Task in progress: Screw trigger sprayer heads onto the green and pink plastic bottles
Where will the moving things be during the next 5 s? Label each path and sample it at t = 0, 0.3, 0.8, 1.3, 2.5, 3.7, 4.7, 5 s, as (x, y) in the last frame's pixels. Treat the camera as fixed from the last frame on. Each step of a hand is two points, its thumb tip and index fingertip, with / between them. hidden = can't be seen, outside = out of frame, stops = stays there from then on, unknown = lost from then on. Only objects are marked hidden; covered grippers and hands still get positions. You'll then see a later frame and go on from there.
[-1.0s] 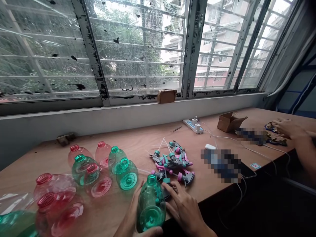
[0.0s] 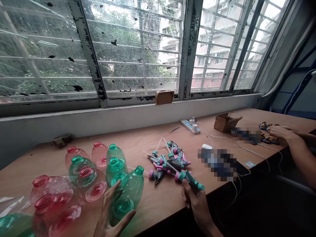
green plastic bottle: (127, 196) (131, 196) (125, 203) (132, 202) (140, 206) (138, 195) (140, 197) (138, 194)
teal and gray trigger sprayer head: (191, 180) (193, 180) (193, 182) (185, 187) (177, 193) (164, 198) (155, 192) (151, 190)
left hand: (130, 205)/(118, 182) (125, 203)/(122, 186) (106, 198)/(121, 193) (112, 197)/(122, 187) (127, 203)/(130, 187) (125, 193)/(130, 182) (128, 210)/(128, 184) (132, 211)/(125, 182)
right hand: (182, 179)/(180, 176) (184, 179)/(181, 179) (186, 181)/(184, 189) (180, 186)/(179, 192) (172, 193)/(173, 194) (158, 191)/(160, 184) unknown

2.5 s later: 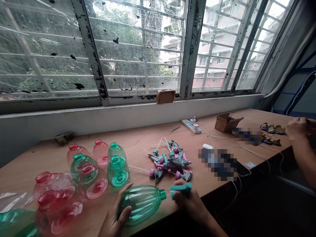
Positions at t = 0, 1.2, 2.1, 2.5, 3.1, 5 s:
green plastic bottle: (141, 203) (140, 193) (141, 194) (139, 192) (139, 193) hidden
teal and gray trigger sprayer head: (182, 190) (173, 183) (170, 181) stops
left hand: (129, 200)/(131, 184) (127, 191)/(132, 180) (129, 207)/(130, 181) (134, 208)/(126, 180) (136, 213)/(128, 179) unknown
right hand: (173, 192)/(174, 192) (159, 189)/(161, 183) unknown

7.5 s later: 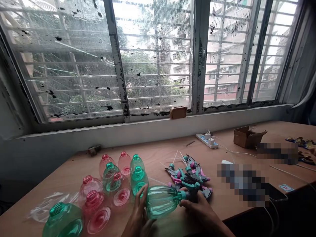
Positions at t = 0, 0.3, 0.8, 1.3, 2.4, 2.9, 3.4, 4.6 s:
green plastic bottle: (162, 201) (162, 199) (165, 204) (165, 199) (164, 202) (165, 203) (164, 202) (164, 208)
left hand: (154, 213)/(147, 187) (153, 213)/(146, 186) (158, 226)/(149, 188) (157, 226)/(146, 189) (154, 223)/(148, 189) (154, 213)/(147, 185) (155, 225)/(151, 197) (150, 222)/(156, 205)
right hand: (181, 201)/(180, 192) (181, 202)/(181, 191) (184, 199)/(182, 193) (183, 198)/(181, 192) (183, 198)/(183, 196) (184, 197)/(182, 196) (184, 198)/(183, 195) (184, 202)/(182, 200)

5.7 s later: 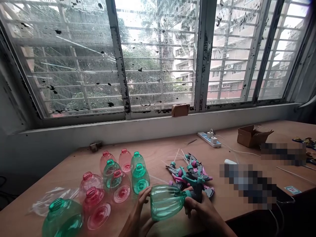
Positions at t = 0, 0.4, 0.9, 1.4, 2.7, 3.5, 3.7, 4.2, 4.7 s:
left hand: (154, 216)/(150, 190) (159, 228)/(147, 187) (150, 228)/(152, 196) (150, 221)/(147, 188) (150, 220)/(152, 193) (154, 230)/(149, 188) (158, 221)/(154, 194) (148, 221)/(148, 186) (157, 223)/(150, 188)

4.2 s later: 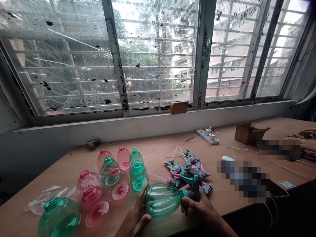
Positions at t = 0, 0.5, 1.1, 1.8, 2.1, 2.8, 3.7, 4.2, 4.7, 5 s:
left hand: (147, 218)/(147, 183) (155, 219)/(148, 185) (157, 222)/(150, 187) (152, 213)/(149, 187) (155, 220)/(149, 186) (158, 221)/(146, 184) (153, 219)/(148, 187) (157, 221)/(149, 187) (158, 218)/(148, 185) (154, 225)/(151, 192)
right hand: (184, 197)/(182, 194) (184, 194)/(184, 191) (186, 193)/(186, 192) (185, 193)/(185, 191) (187, 191)/(186, 189) (187, 190)/(187, 190) (185, 192)/(185, 190) stops

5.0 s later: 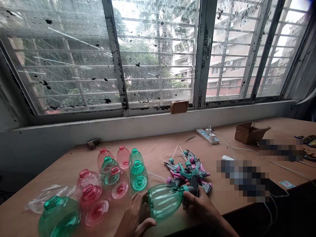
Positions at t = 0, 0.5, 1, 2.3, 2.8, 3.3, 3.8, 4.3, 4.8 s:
green plastic bottle: (164, 201) (165, 201) (166, 198) (166, 195) (163, 201) stops
left hand: (154, 224)/(150, 191) (157, 224)/(152, 188) (157, 220)/(147, 185) (156, 215)/(145, 182) (149, 218)/(150, 188) (151, 219)/(149, 188) (155, 215)/(147, 185) (156, 217)/(143, 183) (157, 223)/(152, 189)

